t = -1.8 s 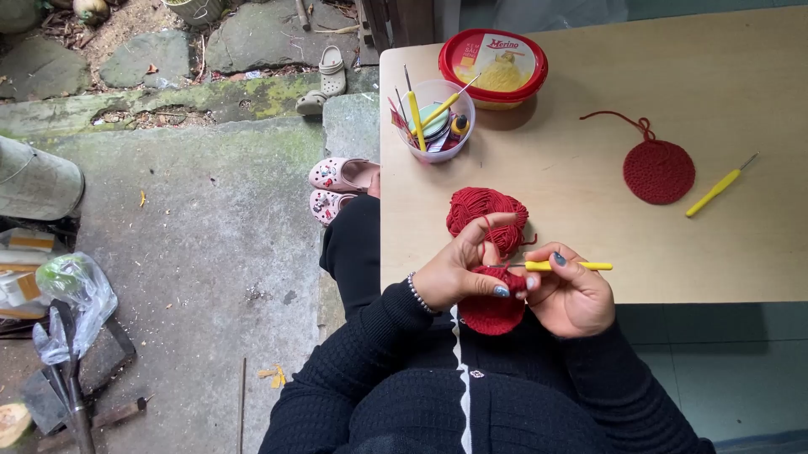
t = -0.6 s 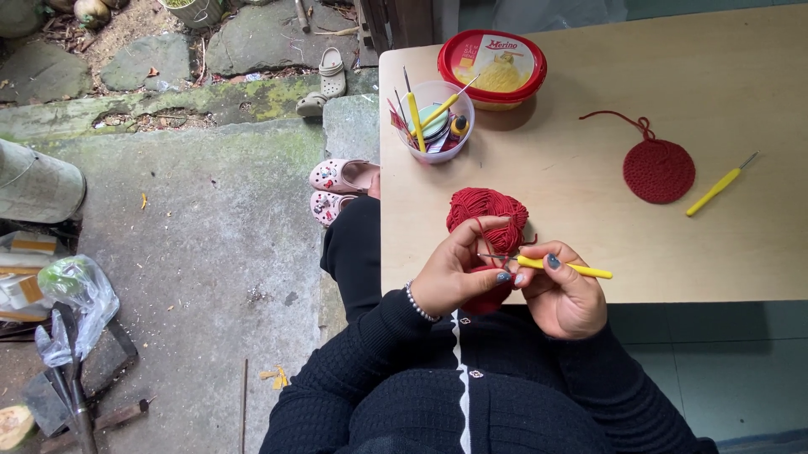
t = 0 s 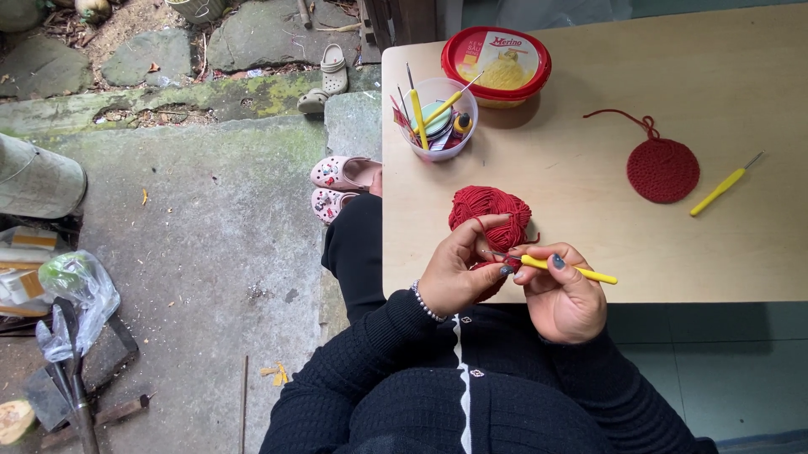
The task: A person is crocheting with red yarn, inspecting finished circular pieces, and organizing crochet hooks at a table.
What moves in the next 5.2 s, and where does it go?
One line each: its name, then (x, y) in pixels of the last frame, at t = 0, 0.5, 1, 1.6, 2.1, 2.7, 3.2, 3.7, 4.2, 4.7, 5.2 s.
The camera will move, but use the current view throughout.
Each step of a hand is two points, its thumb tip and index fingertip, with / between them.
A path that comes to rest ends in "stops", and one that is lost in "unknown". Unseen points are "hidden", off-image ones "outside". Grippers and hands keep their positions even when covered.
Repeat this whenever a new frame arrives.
red crocheted circle: (490, 280) (491, 282) (491, 280) (490, 279) (489, 280) (502, 279) (474, 258) (469, 268) (424, 253) (475, 259) (471, 260)
yellow crochet hook: (558, 267) (556, 262) (565, 261) (563, 262) (552, 265) (563, 280) (501, 239) (507, 252) (465, 255) (502, 245) (552, 232)
ball of red yarn: (491, 213) (491, 213) (491, 213) (491, 213) (491, 213) (491, 213) (491, 213) (491, 213) (491, 213) (492, 214) (536, 167)
left hand: (507, 267)/(501, 215) (512, 267)/(505, 211) (511, 268)/(504, 210) (510, 260)/(499, 200) (508, 260)/(494, 200) (495, 253)/(476, 190) (439, 238)/(429, 235) (462, 260)/(458, 228) (431, 291)/(441, 283) (473, 260)/(482, 247) (481, 281)/(478, 256)
right hand: (554, 261)/(533, 250) (556, 257)/(535, 248) (562, 256)/(539, 246) (561, 256)/(540, 245) (559, 259)/(539, 249) (541, 274)/(531, 264) (512, 262)/(517, 219) (527, 270)/(525, 246) (497, 273)/(482, 243) (538, 246)/(513, 224) (514, 202)/(514, 169)

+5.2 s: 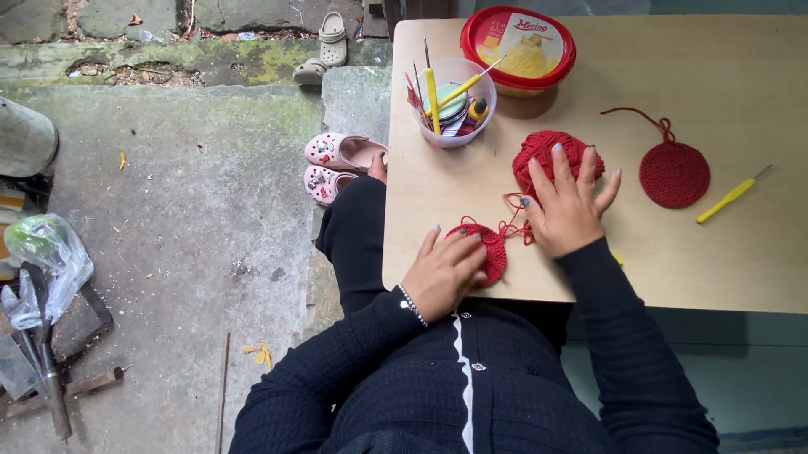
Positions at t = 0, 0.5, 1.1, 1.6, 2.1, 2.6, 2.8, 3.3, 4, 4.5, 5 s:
red crocheted circle: (480, 253) (481, 256) (491, 246) (479, 245) (465, 256) (473, 274) (484, 237) (484, 225) (472, 234) (464, 241) (463, 237)
left hand: (487, 275)/(486, 249) (490, 284)/(467, 218) (486, 273)/(489, 226) (481, 276)/(480, 230) (428, 261)/(434, 245) (451, 285)/(466, 276) (454, 226)/(445, 180) (490, 246)/(480, 197) (483, 255)/(470, 215) (451, 254)/(450, 214) (463, 260)/(467, 208)
right hand: (527, 195)/(531, 162) (499, 282)/(510, 235) (483, 294)/(483, 259) (488, 280)/(493, 235) (512, 253)/(523, 218) (497, 291)/(486, 280) (513, 236)/(531, 195) (494, 259)/(515, 210) (524, 267)/(534, 247) (477, 279)/(482, 239) (470, 259)/(482, 217)

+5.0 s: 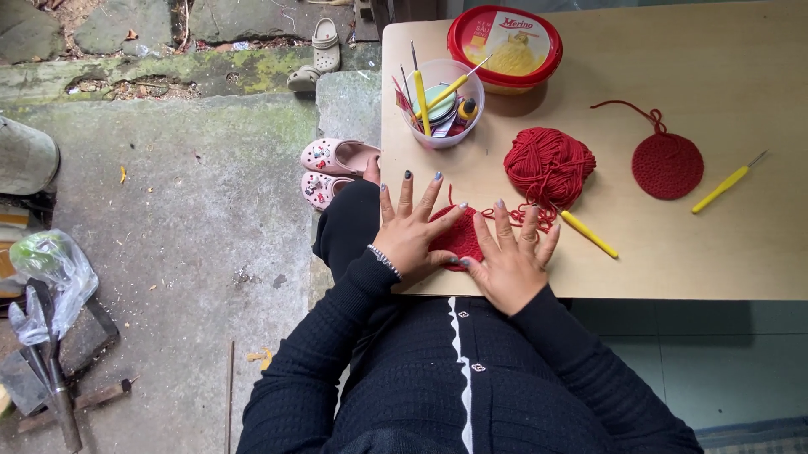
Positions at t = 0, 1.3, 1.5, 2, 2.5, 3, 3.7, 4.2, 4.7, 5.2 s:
red crocheted circle: (457, 237) (460, 236) (463, 235) (468, 233) (471, 237) (468, 234) (461, 236) (468, 223) (462, 236) (469, 250)
left hand: (458, 260)/(460, 208) (443, 238)/(421, 186) (466, 258)/(465, 211) (480, 261)/(473, 198) (472, 246)/(470, 204) (491, 263)/(490, 207) (425, 242)/(414, 225) (446, 224)/(440, 194) (447, 213)/(460, 208) (453, 217)/(469, 226)
right hand: (465, 258)/(475, 216) (494, 257)/(508, 216) (461, 263)/(466, 226) (470, 237)/(475, 195) (477, 239)/(478, 201) (524, 250)/(551, 209) (487, 270)/(489, 245) (520, 256)/(527, 230) (478, 232)/(479, 243) (498, 231)/(499, 240)

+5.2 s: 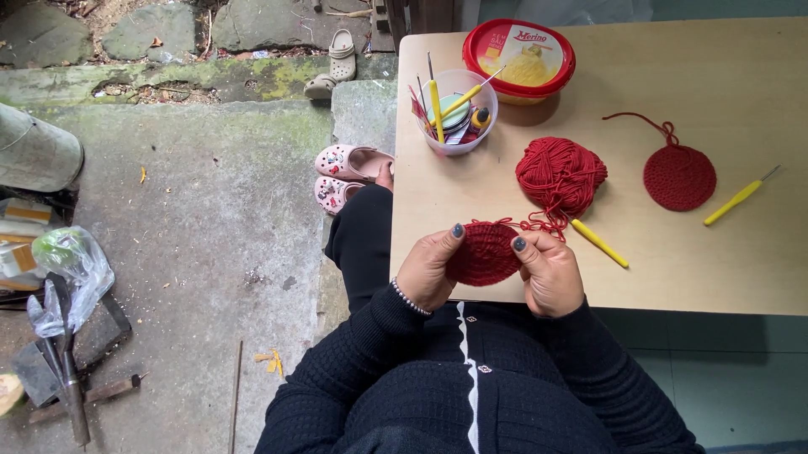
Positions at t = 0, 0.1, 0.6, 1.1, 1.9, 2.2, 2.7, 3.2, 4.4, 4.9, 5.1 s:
red crocheted circle: (482, 253) (481, 253) (456, 252) (450, 270) stops
red oval plastic tub: (519, 82) (519, 82) (519, 82) (519, 82) (519, 82) (523, 79) (572, 110) (569, 118) (585, 127) (579, 122) (577, 120)
red oval lid with label: (519, 57) (519, 57) (519, 57) (519, 57) (519, 57) (523, 59) (578, 91) (574, 102) (733, 123) stops
dark purple bundle with blue pen: hidden hidden hidden hidden hidden hidden hidden hidden hidden (617, 81) (556, 110)
left hand: (468, 221)/(484, 230) (466, 220)/(482, 228) (411, 215)/(386, 180) (449, 265)/(437, 237) (448, 159)/(442, 142) (443, 145)/(437, 139) (522, 152)/(513, 94) (542, 153)/(517, 77) (554, 161)/(565, 114) (548, 161)/(542, 91) (548, 160)/(541, 89)
right hand: (512, 236)/(512, 245) (511, 232)/(510, 243) (569, 231)/(565, 219) (610, 261)/(613, 249) (541, 130)/(547, 93) (547, 99)/(548, 76) (560, 149)/(566, 100) (536, 148)/(549, 140) (571, 141)/(570, 124) (629, 95)/(618, 83) (576, 120)/(564, 101)

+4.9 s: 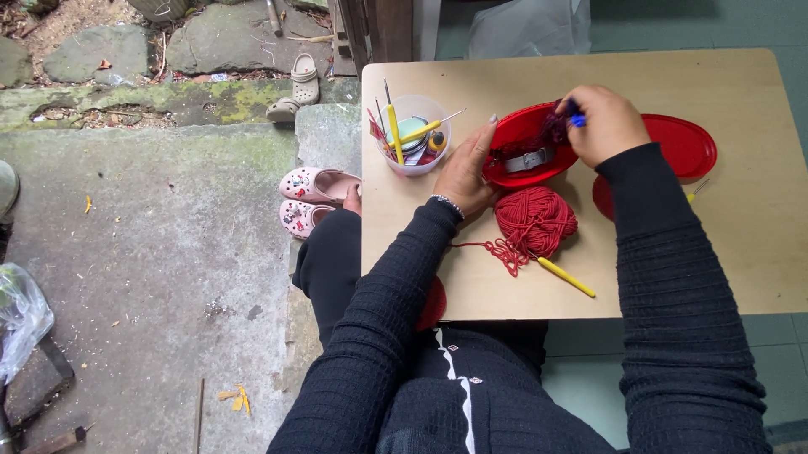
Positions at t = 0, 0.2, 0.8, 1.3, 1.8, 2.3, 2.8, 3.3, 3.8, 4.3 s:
red oval plastic tub: (533, 148) (532, 146) (527, 141) (523, 140) (520, 138) (514, 125) stops
grey wristwatch: (526, 160) (524, 157) (516, 149) (550, 135) (547, 136) (509, 133) stops
dark purple bundle with blue pen: (563, 122) (512, 147) (500, 135) stops
left hand: (507, 183)/(498, 119) (507, 182)/(497, 118) (504, 185)/(495, 116) (502, 182)/(496, 115) (501, 182)/(498, 123) (483, 160)/(486, 114) (451, 155)/(456, 155) (391, 166)/(389, 121) (395, 167)/(399, 128) (400, 150)/(399, 124)
right hand: (574, 123)/(564, 112) (530, 145)/(518, 127) (530, 140)/(527, 141) (554, 118)/(546, 118) (547, 114)/(545, 111) (553, 119)/(557, 99) (604, 169)/(606, 151) (452, 179)/(433, 169) (424, 183)/(406, 174) (420, 174)/(418, 160)

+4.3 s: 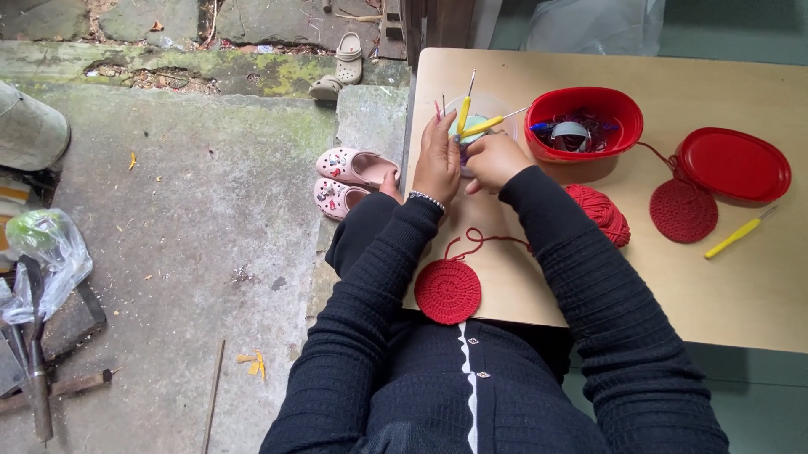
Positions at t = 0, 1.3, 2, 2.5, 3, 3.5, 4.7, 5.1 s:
red crocheted circle: (683, 211) (683, 211) (655, 188) (649, 195) (644, 200) stops
red oval lid with label: (734, 165) (727, 163) (673, 146) (617, 108) (596, 115) (614, 94) (599, 126) (597, 123)
left hand: (452, 138)/(455, 111) (456, 142)/(459, 141) (542, 158)/(544, 112) (552, 208)/(554, 183) (446, 246)/(449, 226) (435, 256)/(421, 226) (460, 276)/(446, 245) (457, 274)/(446, 248)
right hand: (470, 165)/(468, 151) (684, 174)/(697, 169) (672, 173)/(666, 174) (599, 140)/(601, 137) (560, 148)/(561, 123) (641, 120)/(650, 115) (555, 156)/(570, 114) (547, 141)/(557, 105)

